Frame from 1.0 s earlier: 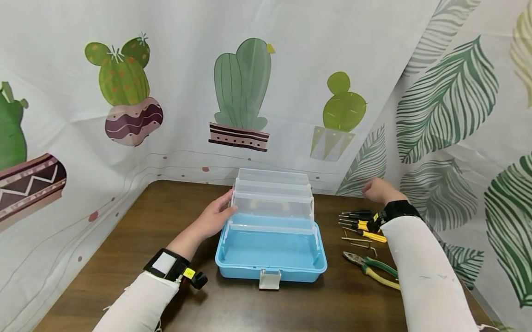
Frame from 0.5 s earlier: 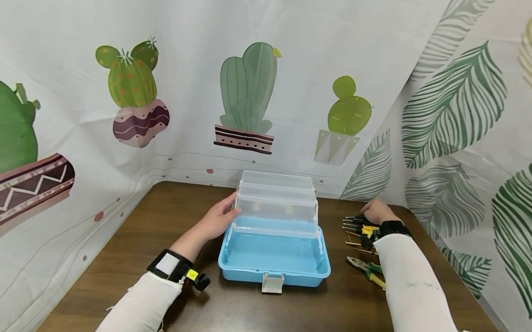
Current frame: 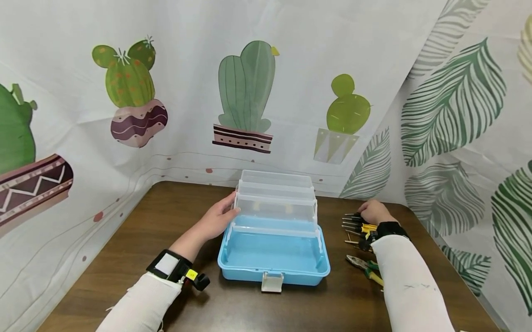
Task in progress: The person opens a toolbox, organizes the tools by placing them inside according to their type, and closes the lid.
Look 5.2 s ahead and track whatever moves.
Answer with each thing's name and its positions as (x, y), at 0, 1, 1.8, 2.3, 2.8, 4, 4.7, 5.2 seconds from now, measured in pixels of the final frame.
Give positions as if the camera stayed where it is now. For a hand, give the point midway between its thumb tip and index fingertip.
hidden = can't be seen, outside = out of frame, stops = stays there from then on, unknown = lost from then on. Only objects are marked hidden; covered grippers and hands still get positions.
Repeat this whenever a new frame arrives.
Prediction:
small black screwdriver: (357, 215) (356, 215) (360, 206) (361, 188) (351, 154) (291, 160) (278, 179) (278, 179)
right hand: (358, 213) (357, 212) (360, 211) (358, 190) (347, 157) (292, 163) (280, 180) (279, 180)

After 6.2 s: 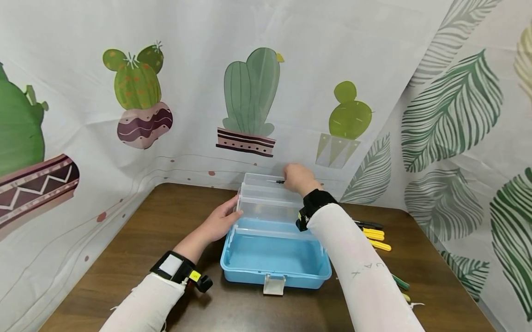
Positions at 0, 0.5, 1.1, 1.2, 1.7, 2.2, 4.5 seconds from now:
right hand: (284, 182) (282, 185) (275, 186) (275, 187) (299, 172) (334, 182) (365, 220)

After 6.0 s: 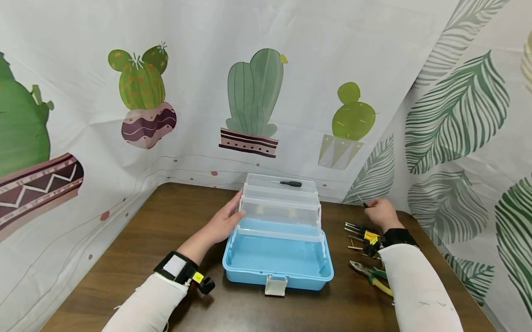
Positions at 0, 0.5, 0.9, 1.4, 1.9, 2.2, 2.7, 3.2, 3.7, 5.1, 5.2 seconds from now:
small black screwdriver: (366, 205) (355, 183) (339, 166) (319, 158) (297, 167) (291, 173) (287, 182) stops
right hand: (364, 209) (352, 187) (336, 170) (316, 160) (297, 170) (291, 177) (287, 183) stops

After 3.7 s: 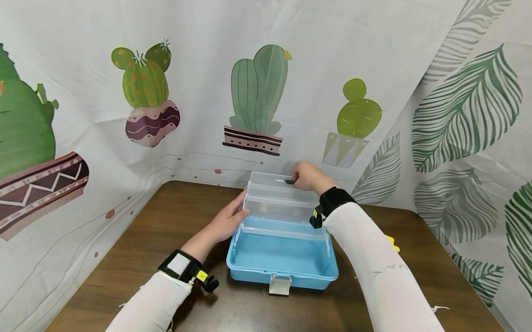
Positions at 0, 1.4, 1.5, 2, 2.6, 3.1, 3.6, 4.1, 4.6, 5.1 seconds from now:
right hand: (292, 184) (293, 183) (293, 183) (291, 186) (323, 187) (359, 206) (371, 218) (371, 227) stops

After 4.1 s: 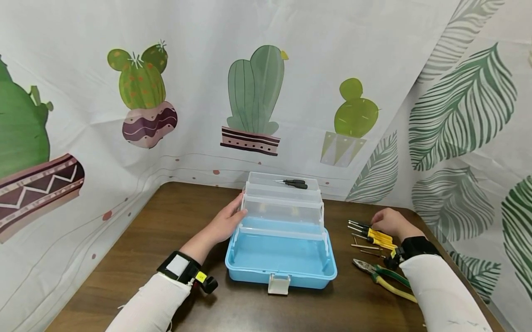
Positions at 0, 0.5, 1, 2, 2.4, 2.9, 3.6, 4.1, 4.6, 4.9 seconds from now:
small black screwdriver: (366, 225) (366, 225) (365, 226) (365, 224) (365, 223) (366, 223) (369, 221) (371, 219) (367, 207) (362, 195)
right hand: (369, 226) (369, 227) (367, 227) (365, 226) (365, 227) (366, 226) (368, 225) (370, 223) (365, 210) (360, 198)

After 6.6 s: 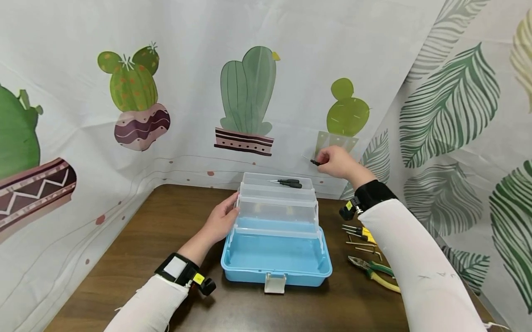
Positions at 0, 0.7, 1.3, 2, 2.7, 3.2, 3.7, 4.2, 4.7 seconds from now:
small black screwdriver: (316, 162) (292, 178) (288, 182) (288, 182) (287, 183) (286, 183) (286, 182) (284, 182) (282, 181)
right hand: (315, 166) (294, 180) (288, 185) (286, 186) stops

